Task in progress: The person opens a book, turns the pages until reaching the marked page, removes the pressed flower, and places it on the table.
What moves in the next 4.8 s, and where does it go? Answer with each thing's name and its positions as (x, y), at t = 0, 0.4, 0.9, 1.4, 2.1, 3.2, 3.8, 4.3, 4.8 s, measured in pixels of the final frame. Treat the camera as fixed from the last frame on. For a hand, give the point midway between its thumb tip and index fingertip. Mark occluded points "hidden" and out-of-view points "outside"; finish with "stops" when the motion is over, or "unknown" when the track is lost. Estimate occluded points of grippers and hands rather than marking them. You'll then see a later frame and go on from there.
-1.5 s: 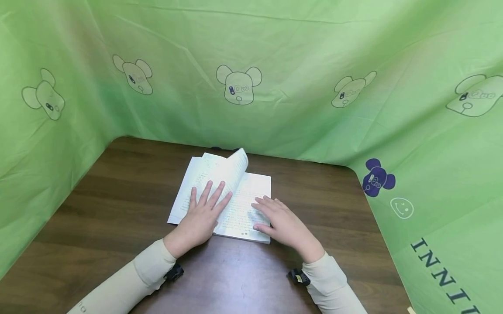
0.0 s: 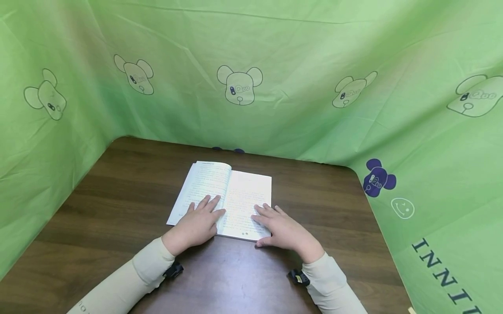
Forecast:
right hand: (268, 231) (269, 230) (270, 230) (273, 232) (276, 221) (274, 205) (271, 208) (268, 217) (268, 229)

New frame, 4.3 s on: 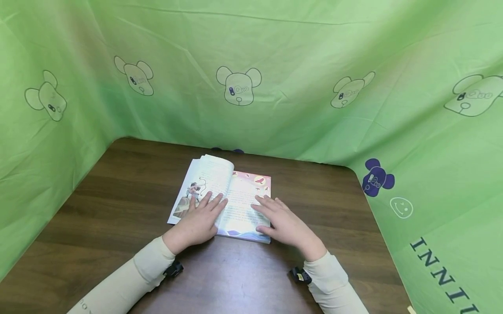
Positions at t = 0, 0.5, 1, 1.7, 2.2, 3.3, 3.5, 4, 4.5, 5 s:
right hand: (268, 217) (267, 229) (266, 229) (265, 232) (265, 230) (276, 218) (275, 215) (273, 213) (276, 203) (275, 204)

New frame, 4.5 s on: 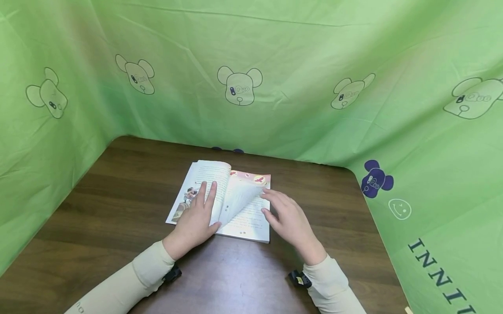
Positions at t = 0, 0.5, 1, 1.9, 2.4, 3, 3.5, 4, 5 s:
left hand: (231, 203) (235, 210) (233, 213) (228, 214) (230, 216) stops
right hand: (275, 203) (274, 204) (271, 211) (266, 227) (267, 227) (275, 231) (276, 225) (277, 217) (278, 204)

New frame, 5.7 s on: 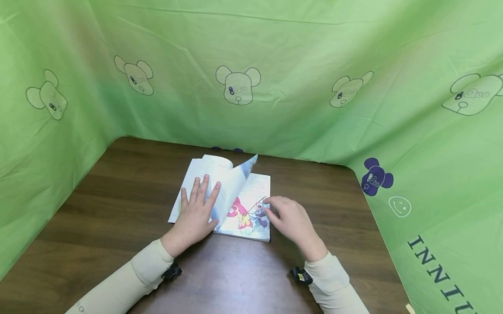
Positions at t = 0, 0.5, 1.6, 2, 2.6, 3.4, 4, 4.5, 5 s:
left hand: (231, 203) (234, 210) (231, 215) stops

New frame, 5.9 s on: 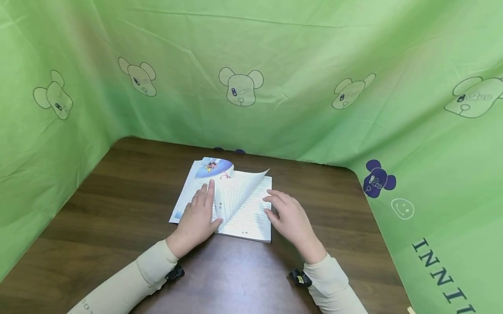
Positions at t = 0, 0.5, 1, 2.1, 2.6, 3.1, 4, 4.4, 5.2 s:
left hand: (231, 201) (236, 206) (236, 212) (236, 216) unknown
right hand: (278, 205) (277, 208) (271, 219) (270, 228) (272, 231) (278, 230) (277, 215) (275, 213) (281, 201)

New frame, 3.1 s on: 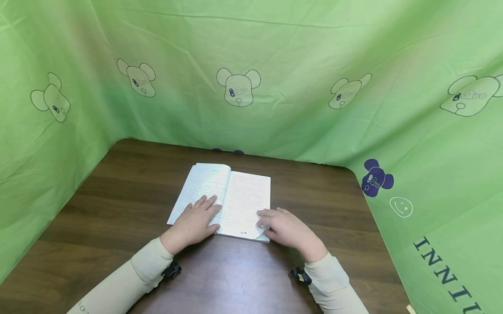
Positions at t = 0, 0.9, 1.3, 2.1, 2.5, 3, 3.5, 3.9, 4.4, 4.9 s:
left hand: (234, 216) (237, 219) (238, 220) (230, 203) (227, 202) (233, 208) (230, 215) stops
right hand: (276, 230) (276, 215) (273, 212) (279, 201) (278, 202) (270, 218) (270, 226) (271, 227) (276, 231) (277, 229)

